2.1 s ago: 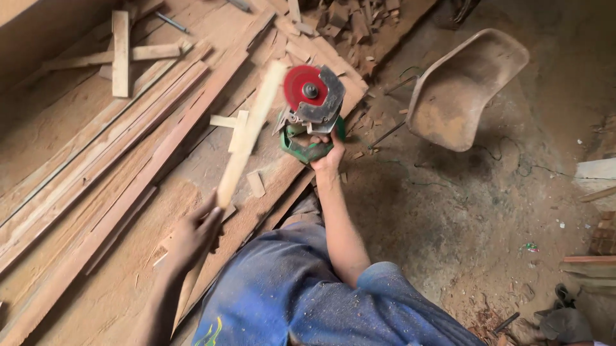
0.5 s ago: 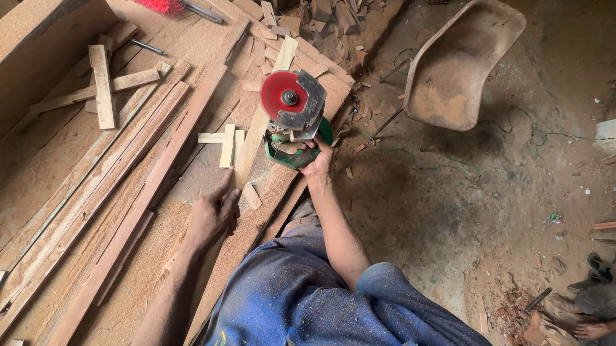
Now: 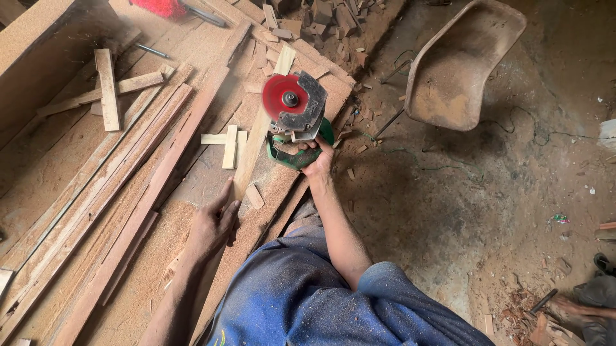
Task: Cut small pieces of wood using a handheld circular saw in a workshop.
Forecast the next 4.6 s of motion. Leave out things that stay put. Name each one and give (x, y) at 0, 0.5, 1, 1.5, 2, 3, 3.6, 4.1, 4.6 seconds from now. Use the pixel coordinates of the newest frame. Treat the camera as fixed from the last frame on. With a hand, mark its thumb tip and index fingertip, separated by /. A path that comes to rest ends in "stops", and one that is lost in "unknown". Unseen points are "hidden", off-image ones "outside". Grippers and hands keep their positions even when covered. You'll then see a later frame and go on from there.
green circular saw with red blade: (297, 118) (294, 118) (293, 119) (295, 117) (306, 104) (228, 125) (231, 118) (282, 81) (286, 92)
long pale wooden strip: (240, 183) (238, 192) (236, 199) (234, 204) (215, 209) (101, 173) (100, 191) hidden hidden
left hand: (239, 204)/(232, 180) (237, 217)/(229, 193) (234, 229)/(224, 205) (231, 234)/(223, 212) (191, 259)/(194, 239) (80, 186)/(95, 174) (95, 190)/(114, 180) unknown
right hand: (317, 134)/(316, 134) (314, 134)/(314, 135) (313, 135)/(312, 133) (314, 132)/(314, 133) (325, 122)/(322, 120) (242, 124)/(239, 97) (247, 116)/(250, 98) (311, 91)/(309, 85) (316, 103)/(311, 104)

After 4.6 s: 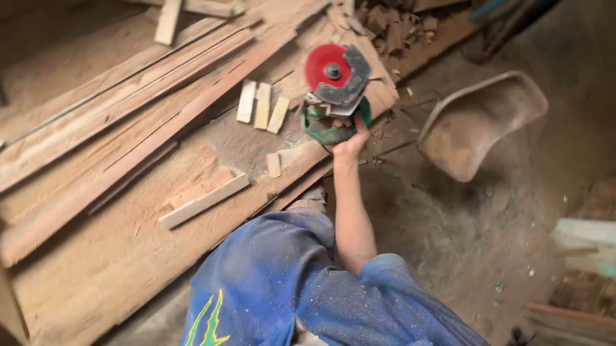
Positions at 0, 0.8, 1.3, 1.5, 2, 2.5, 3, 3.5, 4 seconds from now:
green circular saw with red blade: (336, 93) (332, 99) (327, 99) (327, 98) (328, 98) (332, 97) (338, 93) (356, 89) (297, 107)
long pale wooden strip: hidden (262, 141) (263, 139) (260, 142) (256, 152) (250, 161) (242, 167) (159, 147) (124, 121)
left hand: (44, 202)/(60, 206) (258, 149)/(256, 130) (255, 153)/(252, 134) (253, 158)/(249, 136) (249, 172)/(244, 150) (240, 183)/(237, 161) (227, 195)/(225, 172) (135, 171)/(143, 157) (98, 136)/(113, 127)
right hand: (362, 112)/(356, 112) (345, 122)/(343, 121) (340, 123)/(341, 120) (341, 122)/(341, 121) (342, 121)/(342, 121) (345, 119)/(344, 120) (351, 117)/(350, 118) (373, 115)/(371, 111) (322, 113)/(327, 87)

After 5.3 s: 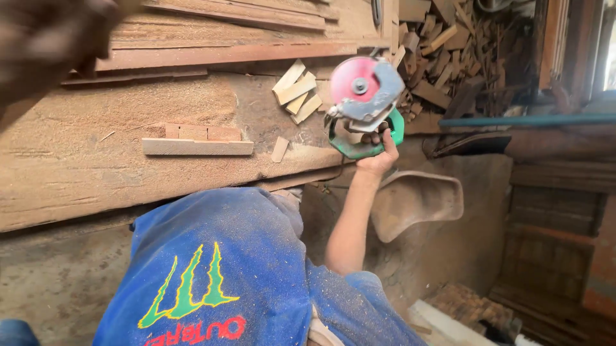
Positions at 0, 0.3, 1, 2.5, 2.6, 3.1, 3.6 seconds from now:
green circular saw with red blade: (365, 106) (371, 123) (342, 124) (331, 121) (331, 121) (334, 120) (358, 116)
long pale wooden strip: (123, 8) (59, 53) (287, 140) (278, 152) (278, 153) (268, 158) (259, 154)
left hand: (67, 57)/(83, 56) (42, 51)/(63, 73) (284, 146)/(284, 128) (277, 160)/(275, 139) (276, 161)/(275, 139) (267, 170)/(262, 147) (245, 166)/(250, 146)
right hand: (385, 128)/(385, 125) (377, 149)/(374, 144) (354, 148)/(348, 147) (340, 145)/(339, 148) (340, 145)/(339, 148) (344, 144)/(342, 145) (366, 141)/(364, 137)

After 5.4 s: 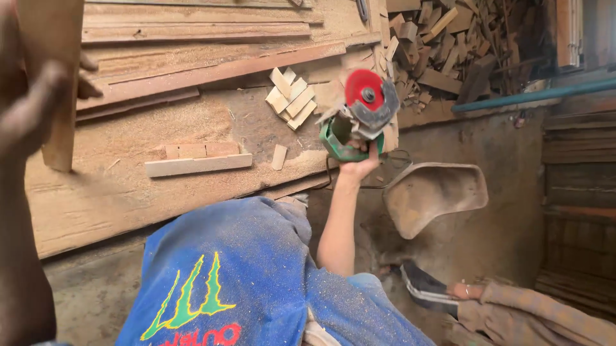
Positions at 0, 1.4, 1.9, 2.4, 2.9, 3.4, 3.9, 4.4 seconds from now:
green circular saw with red blade: (361, 114) (342, 115) (342, 117) (339, 117) (334, 117) (334, 116) (356, 109) (344, 104)
long pale wooden strip: hidden (290, 137) (289, 143) (278, 151) (268, 160) (264, 166) (246, 165) (190, 119)
right hand: (376, 140)/(373, 136) (350, 141)/(350, 142) (350, 143)/(348, 145) (348, 143)/(346, 146) (344, 142)/(342, 142) (344, 140)/(342, 140) (364, 134)/(362, 133) (375, 122)/(372, 115)

